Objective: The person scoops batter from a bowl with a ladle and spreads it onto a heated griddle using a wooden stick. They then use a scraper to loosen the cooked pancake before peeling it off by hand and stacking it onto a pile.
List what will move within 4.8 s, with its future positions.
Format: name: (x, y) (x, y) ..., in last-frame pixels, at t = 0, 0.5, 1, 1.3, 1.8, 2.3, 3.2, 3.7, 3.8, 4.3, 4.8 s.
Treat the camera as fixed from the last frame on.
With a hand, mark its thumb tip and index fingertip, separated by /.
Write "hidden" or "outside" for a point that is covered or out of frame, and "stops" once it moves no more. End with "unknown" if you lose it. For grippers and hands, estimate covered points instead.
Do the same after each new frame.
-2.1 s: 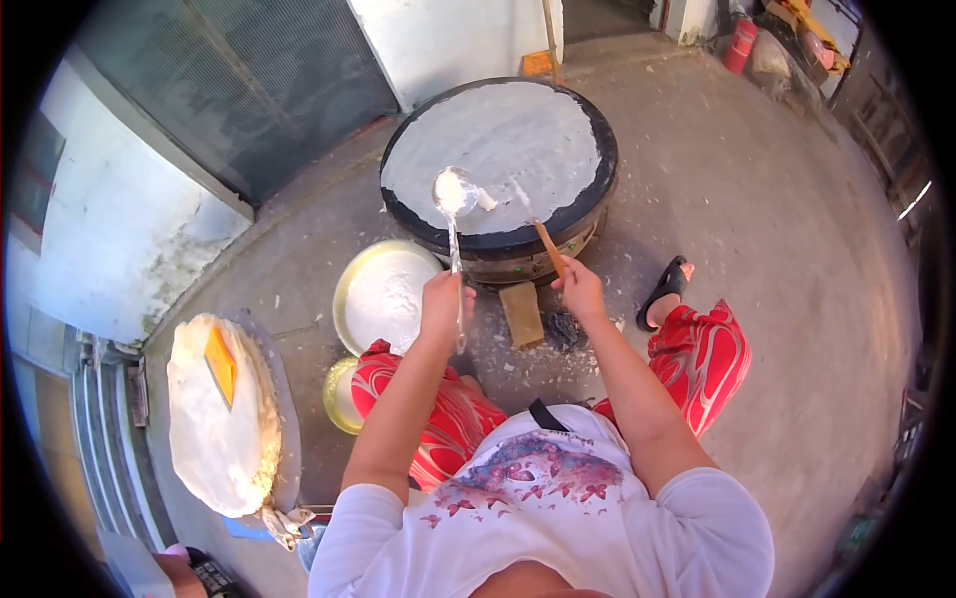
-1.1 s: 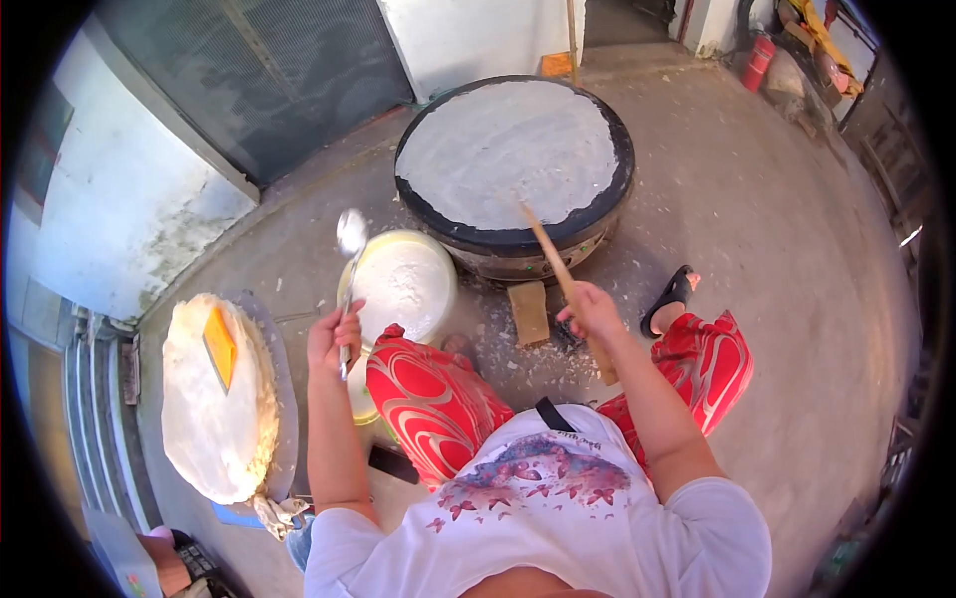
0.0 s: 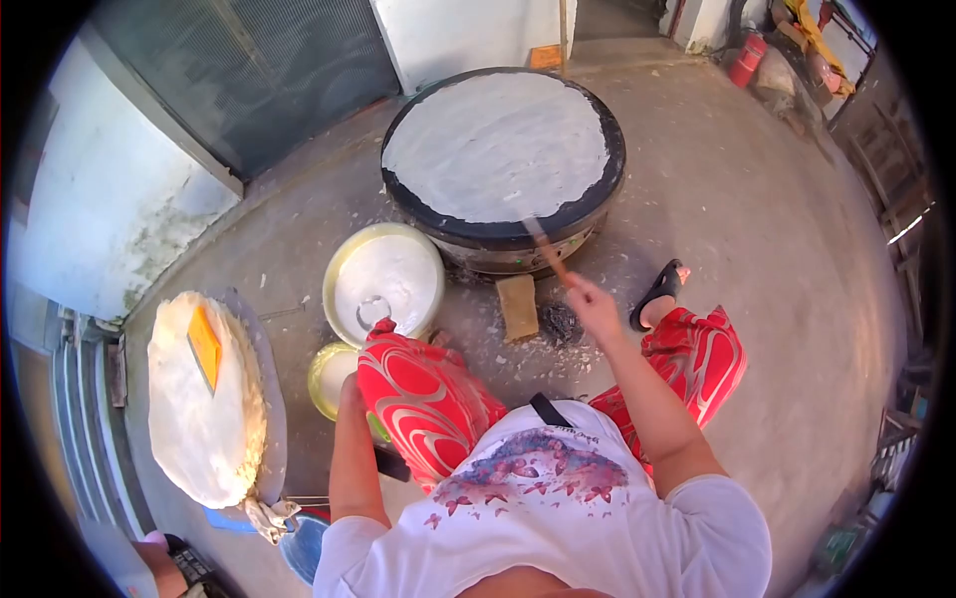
wooden spreading stick: (553, 260) (529, 230) (511, 199) (503, 185) (532, 205) (556, 193) (570, 225) (553, 201) (549, 202) (578, 224) (602, 220)
left hand: (364, 365)/(372, 362) (343, 232)/(344, 222) (410, 204)/(414, 199) (407, 200)/(414, 196) (413, 201)/(421, 198) (415, 202)/(425, 200) (411, 205)/(421, 202) (414, 207)/(424, 203) (413, 208)/(422, 204) (415, 211)/(426, 207) (423, 216)/(434, 213)
right hand: (568, 297)/(566, 282) (546, 299)/(549, 254) (535, 232)/(531, 218) (526, 219)/(524, 204) (542, 222)/(537, 202) (575, 217)/(568, 206) (589, 246)/(582, 234) (576, 257)/(572, 235) (570, 263)/(566, 241) (598, 290)/(599, 270) (610, 290)/(619, 265)

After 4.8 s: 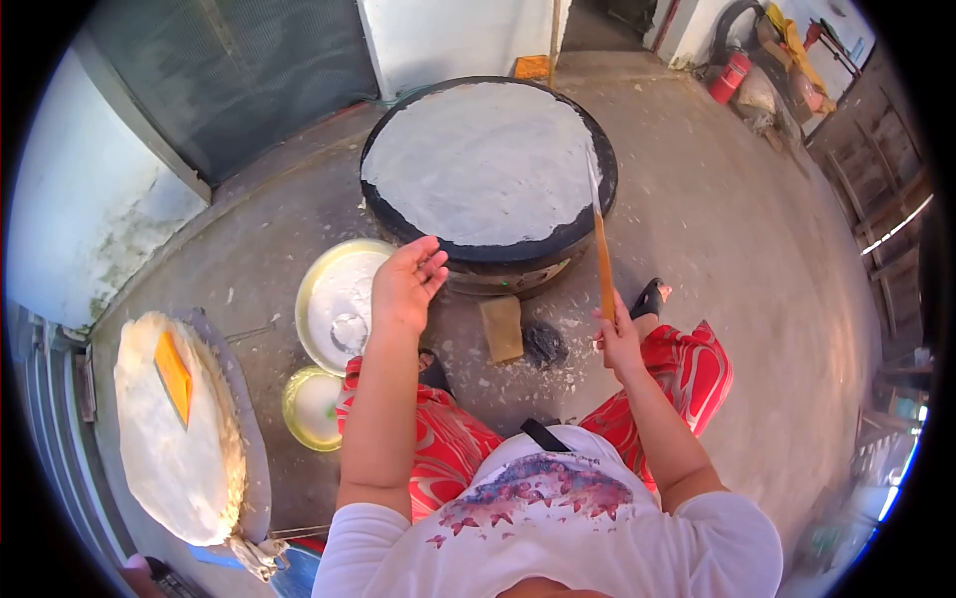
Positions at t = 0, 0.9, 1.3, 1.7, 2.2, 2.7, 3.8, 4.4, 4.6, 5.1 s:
wooden spreading stick: (602, 247) (398, 289) (391, 305) stops
yellow scraper with metal blade: (173, 375) (173, 375) (173, 375) (173, 375) (165, 364) (271, 303) (621, 136) (549, 78) (518, 69) (353, 146)
left hand: (419, 244)/(428, 240) (447, 248)/(456, 238) (419, 245)/(427, 235) (216, 317)/(205, 309) (177, 392)/(180, 395) (247, 376)/(245, 357) (407, 339)/(388, 320) (400, 292)/(386, 279) (392, 284)/(379, 274) (385, 295)/(368, 280)
right hand: (606, 318)/(615, 292) (440, 316)/(432, 307) (460, 368)/(456, 354) (518, 392)/(515, 385) (516, 393)/(513, 385) (439, 341)/(438, 299) (625, 133)/(641, 123) (561, 76)/(562, 59) (532, 65)/(528, 48) (360, 127)/(338, 126)

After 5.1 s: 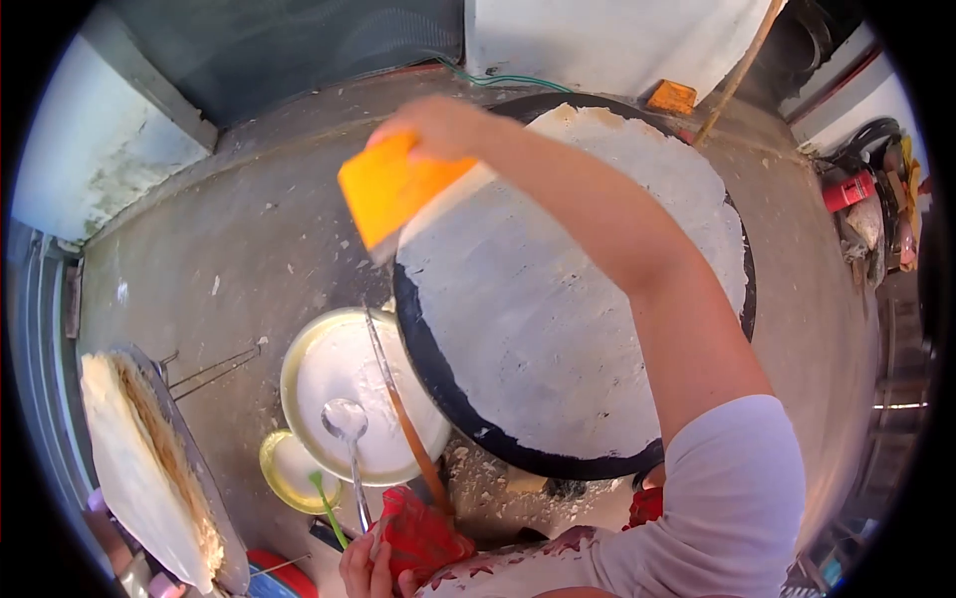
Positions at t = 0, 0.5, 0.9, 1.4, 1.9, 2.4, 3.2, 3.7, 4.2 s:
yellow scraper with metal blade: (396, 187) (480, 597) (739, 299) (766, 332) (671, 477) (567, 550) (470, 498) (535, 477) (588, 539)
large thin white pancake: (553, 292) (553, 292) (553, 292) (553, 292) (553, 292) (553, 292) (553, 292) (553, 292) (589, 274)
left hand: (409, 571)/(385, 542) outside outside outside outside outside outside (428, 586)/(412, 570) (521, 445)/(538, 437)
right hand: (417, 155)/(374, 144) (515, 572)/(504, 567) (753, 308)/(767, 293) (779, 343)/(787, 331) (672, 489)/(694, 472) (598, 557)/(592, 556) (514, 516)/(505, 509) (568, 503)/(580, 490) (615, 553)/(615, 546)

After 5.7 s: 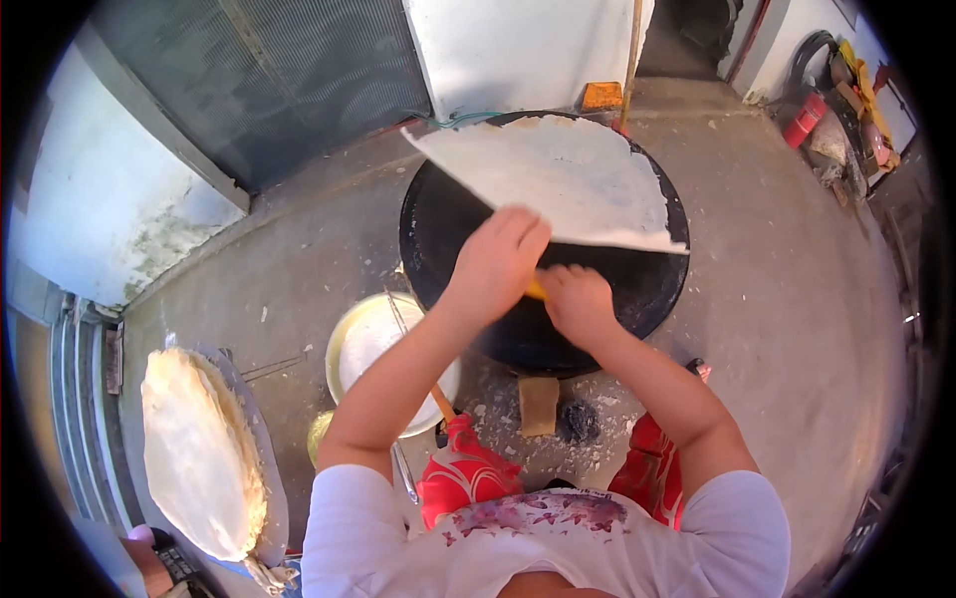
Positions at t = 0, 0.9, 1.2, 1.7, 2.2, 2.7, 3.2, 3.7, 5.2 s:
yellow scraper with metal blade: (535, 289) (553, 435) (553, 438) (550, 444) (555, 449) (564, 455) (566, 453) (569, 452) (574, 458)
large thin white pancake: (553, 187) (554, 191) (546, 238) (500, 261) (438, 169) (532, 239) (535, 245) (536, 248) (584, 250)
left hand: (532, 244)/(544, 228) (511, 276)/(518, 267) (522, 353)/(538, 329) (381, 304)/(382, 302) (528, 6)/(516, 11) (601, 329)/(600, 309) (545, 323)/(511, 262) (558, 307)/(501, 263) (608, 329)/(618, 299)
right hand: (553, 297)/(546, 285) (582, 450)/(575, 432) (583, 456)/(576, 439) (584, 458)/(576, 441) (588, 462)/(577, 447) (596, 470)/(588, 453) (597, 469)/(589, 451) (600, 469)/(592, 452) (601, 470)/(597, 459)

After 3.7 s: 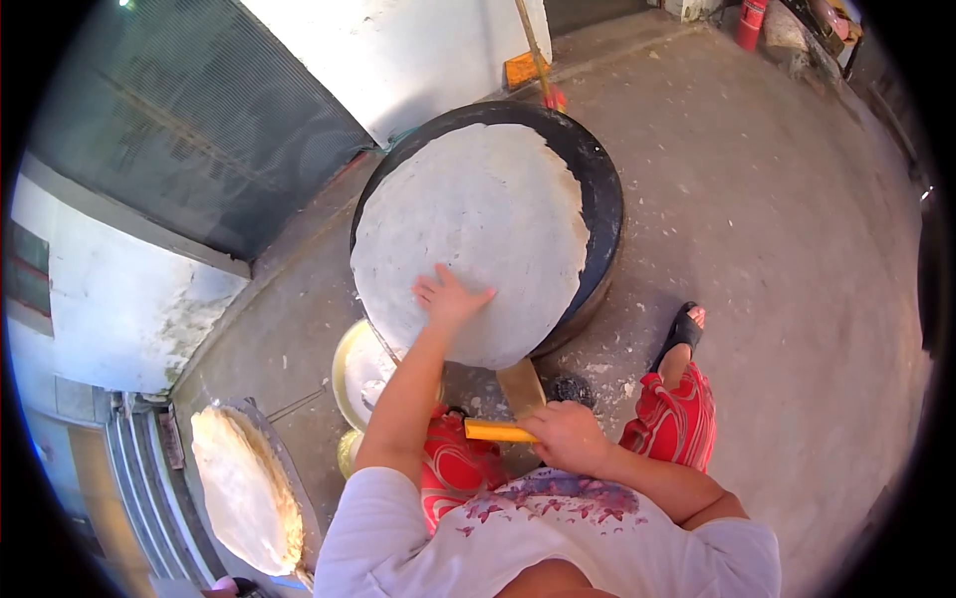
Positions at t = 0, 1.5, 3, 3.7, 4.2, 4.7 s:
large thin white pancake: (471, 242) (504, 237) (490, 249) (506, 247) stops
left hand: (491, 293)/(432, 268) (529, 304)/(529, 273) (464, 354)/(468, 340) stops

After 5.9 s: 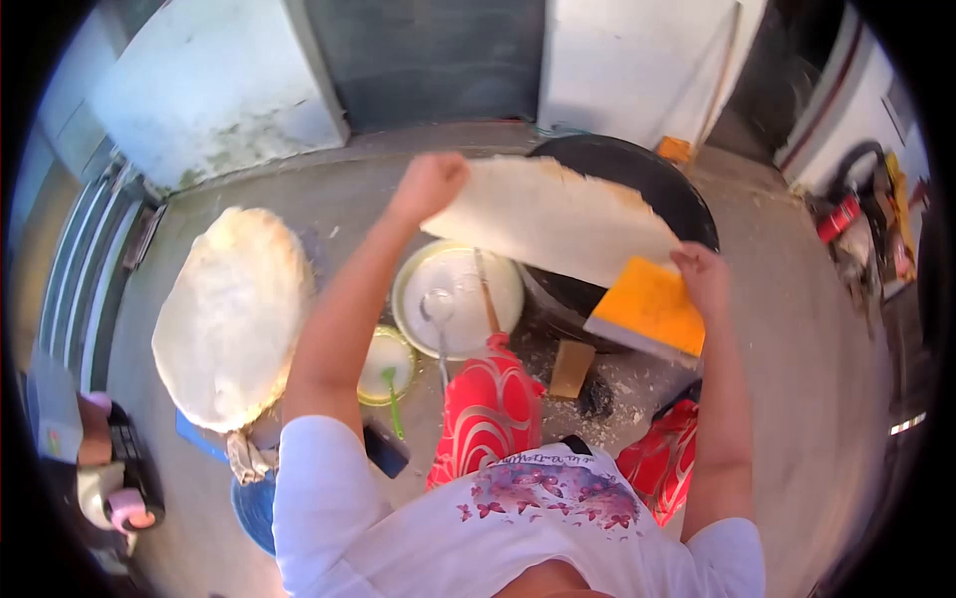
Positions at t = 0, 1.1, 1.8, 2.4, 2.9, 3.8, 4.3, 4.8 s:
wooden spreading stick: (488, 299) (488, 299) (488, 299) (488, 299) (488, 299) (524, 265) (630, 270) (522, 304)
yellow scraper with metal blade: (648, 311) (459, 301) (539, 292) (389, 250) (262, 260) (275, 270) stops
large thin white pancake: (553, 217) (238, 317) stops
left hand: (464, 174)/(462, 173) (206, 423)/(203, 404) (246, 359)/(233, 351) (283, 359)/(262, 335) (267, 282)/(267, 280) (376, 377)/(379, 372) (389, 389)/(392, 384) (396, 397)/(389, 389)
right hand: (677, 255)/(680, 249) (451, 247)/(443, 221) (543, 258)/(543, 258) (418, 258)/(403, 256) (444, 288)/(444, 289) (545, 305)/(543, 290) (653, 335)/(653, 304) (558, 335)/(546, 310)

